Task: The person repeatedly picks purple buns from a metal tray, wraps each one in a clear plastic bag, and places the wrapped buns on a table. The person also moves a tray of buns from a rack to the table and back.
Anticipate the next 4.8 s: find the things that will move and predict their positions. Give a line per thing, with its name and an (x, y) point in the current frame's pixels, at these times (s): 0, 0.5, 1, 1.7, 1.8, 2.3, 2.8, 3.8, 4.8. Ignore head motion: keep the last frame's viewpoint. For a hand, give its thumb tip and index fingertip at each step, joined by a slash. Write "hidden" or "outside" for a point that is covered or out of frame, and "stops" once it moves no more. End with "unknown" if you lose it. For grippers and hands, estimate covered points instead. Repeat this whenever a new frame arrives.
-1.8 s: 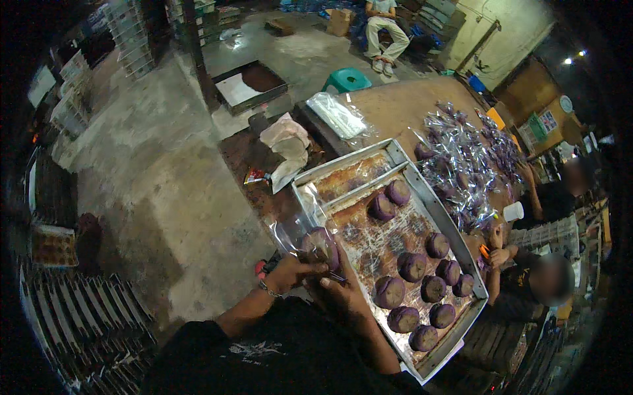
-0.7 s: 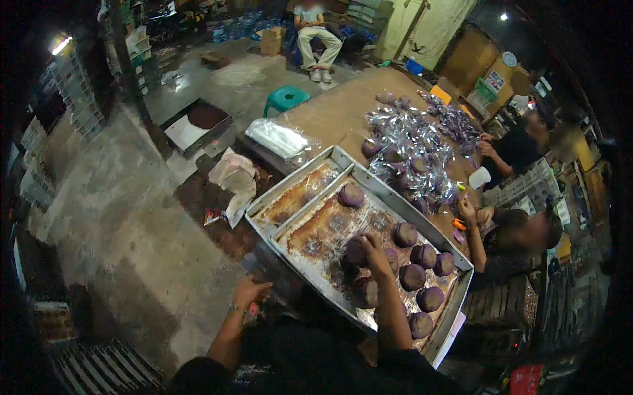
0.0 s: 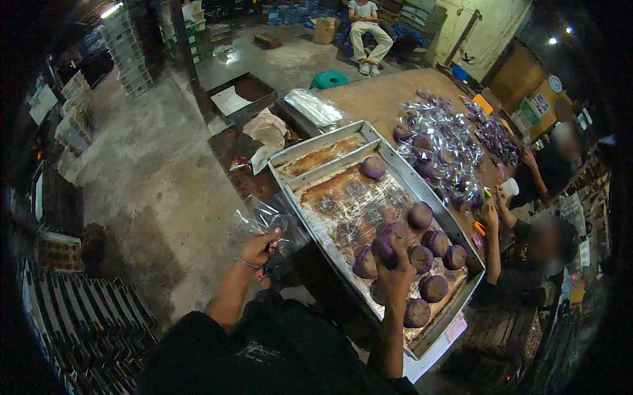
purple bun: (386, 249) (307, 245) (291, 221) (324, 155) (341, 144) hidden hidden hidden hidden
purple bun: (373, 168) (373, 168) (373, 168) (373, 168) (373, 168) (370, 169) (399, 228) (297, 243) hidden
bunch of clear plastic bags: (265, 221) (270, 216) (253, 191) (293, 248) (288, 244) (268, 226) (284, 234) (272, 229) (274, 221)
clear plastic bag: hidden (282, 219) (275, 204) (318, 161) (337, 157) hidden hidden hidden hidden
left hand: (276, 230)/(276, 236) (293, 246)/(292, 240) (279, 215)/(283, 211) (286, 250)/(283, 253) (277, 248)/(272, 247) (273, 239)/(270, 242) (279, 237)/(282, 235) (280, 245)/(280, 244) (277, 243)/(266, 242)
right hand: (377, 260)/(393, 243) (304, 256)/(313, 239) (294, 237)/(296, 214) (339, 173)/(334, 160) (363, 167)/(349, 160) (367, 174)/(380, 161) (405, 231)/(407, 225) (295, 258)/(301, 229) (400, 172)/(399, 169)

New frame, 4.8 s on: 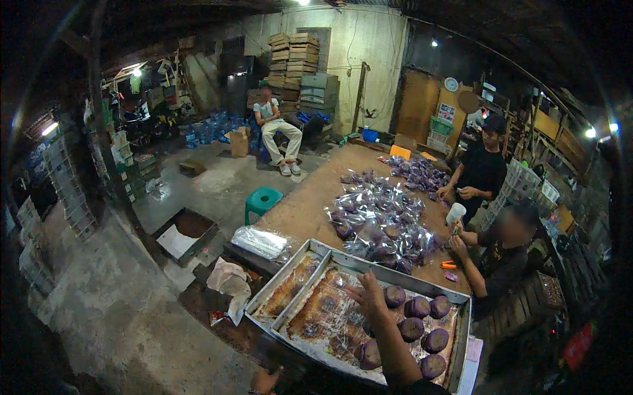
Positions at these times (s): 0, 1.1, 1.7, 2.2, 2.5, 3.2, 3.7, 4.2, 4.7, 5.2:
purple bun: (369, 355) (368, 358) (368, 352) (370, 353) (366, 352) (367, 354) (291, 372) (300, 374) (395, 240) hidden
bunch of clear plastic bags: (269, 354) (256, 352) (259, 351) (254, 350) (259, 347) (260, 349) (251, 350) (271, 363) (269, 356) (268, 356)
clear plastic bag: hidden hidden hidden hidden hidden hidden (266, 355) (291, 368) (396, 240) hidden
left hand: (281, 371)/(271, 373) (265, 360)/(263, 361) (267, 363)/(262, 364) (264, 360)/(259, 362) (271, 358)/(268, 359) (259, 354)/(259, 358) (268, 364)/(264, 363) (304, 381)/(302, 378) (284, 372)/(279, 377) (277, 367)/(280, 371)
right hand: (362, 279)/(359, 273) (365, 362)/(371, 343) (364, 359)/(372, 341) (365, 357)/(372, 339) (362, 359)/(368, 338) (365, 358)/(366, 341) (296, 380)/(293, 359) (312, 390)/(304, 364) (410, 274)/(399, 265) (368, 333)/(380, 315)

